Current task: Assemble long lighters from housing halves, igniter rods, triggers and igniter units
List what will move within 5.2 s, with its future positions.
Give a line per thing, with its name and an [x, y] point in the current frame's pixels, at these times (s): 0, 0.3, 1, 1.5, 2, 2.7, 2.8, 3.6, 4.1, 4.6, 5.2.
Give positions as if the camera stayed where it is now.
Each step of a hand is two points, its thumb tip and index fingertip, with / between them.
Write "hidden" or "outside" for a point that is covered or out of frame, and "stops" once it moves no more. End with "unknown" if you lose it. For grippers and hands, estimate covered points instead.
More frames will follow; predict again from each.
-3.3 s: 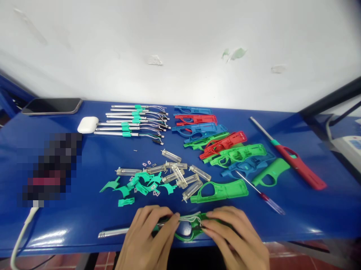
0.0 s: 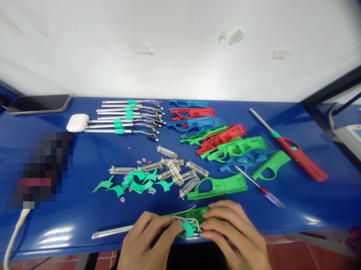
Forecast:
green lighter housing half (base): [197, 218] [198, 217] [199, 216] [200, 216] [200, 216] [203, 216] [203, 216] [195, 224] [189, 230] stops
metal igniter rod with teal collar and wires: [130, 228] [130, 227] [130, 226] [131, 226] [131, 225] [133, 224] [133, 224] [147, 226] [147, 228] stops
clear plastic igniter unit: [175, 173] [175, 173] [175, 173] [175, 173] [175, 173] [175, 173] [175, 173] [175, 173] [175, 173] [175, 173] [199, 180]
left hand: [164, 226]/[181, 224] [161, 226]/[179, 220] [156, 227]/[179, 219] [159, 231]/[178, 220] [175, 230]/[180, 220] [178, 231]/[181, 221] [178, 231]/[183, 221] [159, 229]/[168, 220] [124, 202]/[131, 194] [143, 193]/[153, 190] [145, 193]/[153, 192]
right hand: [207, 228]/[205, 231] [208, 224]/[203, 226] [208, 224]/[202, 225] [206, 224]/[201, 226] [209, 223]/[200, 225] [206, 222]/[199, 224] [206, 224]/[199, 223] [205, 215]/[194, 208] [227, 202]/[220, 196] [176, 180]/[181, 174] [211, 187]/[210, 185]

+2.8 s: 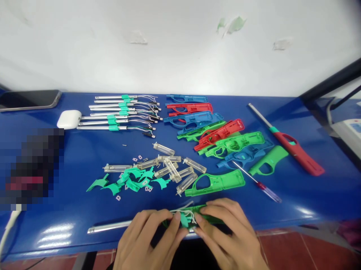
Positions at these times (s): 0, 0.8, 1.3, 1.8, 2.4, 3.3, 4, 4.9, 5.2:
green lighter housing half (base): [200, 212] [192, 221] [186, 227] stops
metal igniter rod with teal collar and wires: [129, 223] [143, 223] [142, 227] stops
clear plastic igniter unit: [173, 170] [173, 170] [173, 170] [172, 170] [196, 176] [180, 197] [159, 213] [152, 225] [150, 223]
left hand: [175, 228]/[180, 218] [155, 226]/[164, 217] [118, 201]/[125, 193] [139, 191]/[149, 188] [141, 191]/[149, 190] [142, 189]/[148, 189] [137, 211]/[127, 221] [130, 221]/[106, 239] [131, 215]/[111, 233]
right hand: [203, 220]/[196, 220] [202, 212]/[191, 205] [225, 198]/[217, 192] [173, 177]/[177, 170] [208, 183]/[207, 181] [190, 200]/[179, 193] [185, 211]/[153, 211] [174, 222]/[145, 219] [172, 229]/[144, 217]

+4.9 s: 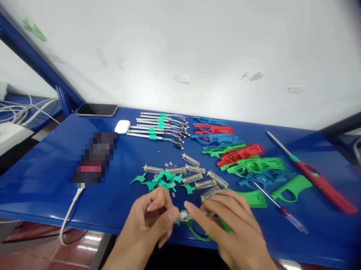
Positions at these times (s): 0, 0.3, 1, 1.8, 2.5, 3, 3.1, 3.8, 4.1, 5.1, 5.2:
green lighter housing half (base): [203, 232] [203, 232] [229, 227] [228, 227] [230, 225] [229, 226] [228, 226] [226, 227] stops
metal igniter rod with teal collar and wires: [177, 223] [177, 223] [158, 217] [162, 217] [168, 215] [168, 214] [167, 215] [166, 217] stops
clear plastic igniter unit: [189, 215] [187, 213] [251, 218] [239, 218] [238, 218] [237, 218] [236, 218] [230, 218] stops
left hand: [181, 203]/[155, 217] [179, 200]/[156, 215] [204, 214]/[211, 211] [205, 213]/[211, 218] [207, 212]/[218, 214] [207, 211]/[220, 213] [205, 212]/[218, 213] [199, 221]/[214, 215] [197, 220]/[212, 213] [196, 221]/[210, 218] [196, 221]/[210, 218]
right hand: [209, 215]/[186, 208] [210, 216]/[184, 206] [253, 221]/[245, 215] [238, 219]/[232, 217] [238, 220]/[231, 215] [236, 220]/[229, 215] [236, 220]/[229, 214] [235, 220]/[226, 211] [236, 222]/[228, 213] stops

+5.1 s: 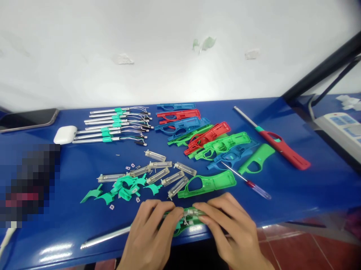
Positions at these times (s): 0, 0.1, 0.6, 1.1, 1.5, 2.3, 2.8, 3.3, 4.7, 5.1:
metal igniter rod with teal collar and wires: [129, 229] [131, 227] [133, 228] [136, 223] [136, 224] [138, 222] [137, 224] [136, 225] [139, 227] [138, 226]
left hand: [167, 221]/[181, 214] [167, 221]/[181, 214] [166, 222]/[179, 213] [133, 228]/[147, 221] [130, 229]/[147, 220] [130, 225]/[150, 216] [124, 229]/[149, 215] [126, 230]/[148, 216] [130, 240]/[151, 219] [132, 234]/[152, 217]
right hand: [205, 212]/[194, 206] [204, 212]/[194, 207] [204, 213]/[192, 208] [204, 210]/[195, 205] [204, 208]/[196, 208] [203, 208]/[195, 202] [201, 209]/[195, 202] [201, 208]/[194, 202] [201, 208]/[194, 202] [208, 206]/[199, 205]

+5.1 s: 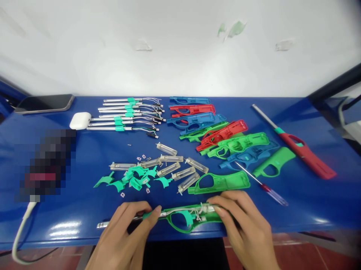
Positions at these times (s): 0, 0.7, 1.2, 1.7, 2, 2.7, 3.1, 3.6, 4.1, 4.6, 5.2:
green lighter housing half (base): [203, 216] [204, 216] [206, 214] [207, 214] [207, 215] [207, 214] [206, 214] [200, 206] [196, 206] hidden hidden
metal igniter rod with teal collar and wires: [147, 216] [150, 221] [140, 224] [144, 222] [144, 222] [144, 212] [144, 211] [151, 212] [139, 211] [149, 210] [149, 212]
green lighter housing half (cover): [221, 182] [221, 182] [221, 182] [221, 182] [221, 182] [221, 182] [221, 184] [215, 218] [201, 217] [200, 213] [199, 213]
left hand: [141, 222]/[160, 208] [160, 224]/[174, 211] [177, 229]/[191, 219] [177, 230]/[194, 218] [206, 261]/[201, 216] [203, 256]/[198, 217] [204, 262]/[198, 214] [161, 226]/[174, 205] [151, 217]/[167, 205] [150, 212]/[168, 199] [148, 216]/[167, 201]
right hand: [220, 205]/[210, 202] [219, 206]/[207, 200] [219, 207]/[206, 199] [217, 205]/[208, 201] [217, 206]/[208, 201] [234, 201]/[221, 191] [239, 193]/[223, 182] [248, 229]/[228, 212] [225, 223]/[209, 203] [215, 220]/[207, 201] [215, 219]/[206, 200]

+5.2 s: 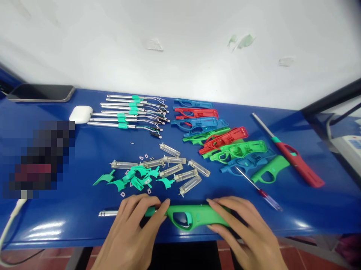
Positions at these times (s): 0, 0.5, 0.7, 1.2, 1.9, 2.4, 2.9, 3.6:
metal igniter rod with teal collar and wires: [149, 212] [150, 213] [152, 213] [153, 213] [115, 209] [111, 213] [115, 212] [126, 210]
green lighter housing half (cover): [201, 215] [201, 214] [201, 212] [202, 215] [198, 218] [194, 221] [199, 218] [196, 217]
left hand: [148, 217]/[168, 202] [148, 216]/[168, 202] [147, 218]/[169, 200] [156, 216]/[169, 203] [143, 219]/[166, 212] [157, 222]/[171, 214] unknown
right hand: [216, 222]/[208, 203] [218, 218]/[209, 200] [218, 217]/[210, 198] [218, 218]/[213, 205] [214, 225]/[209, 219] [211, 227]/[207, 221] [209, 225]/[208, 213] [209, 227]/[202, 218]

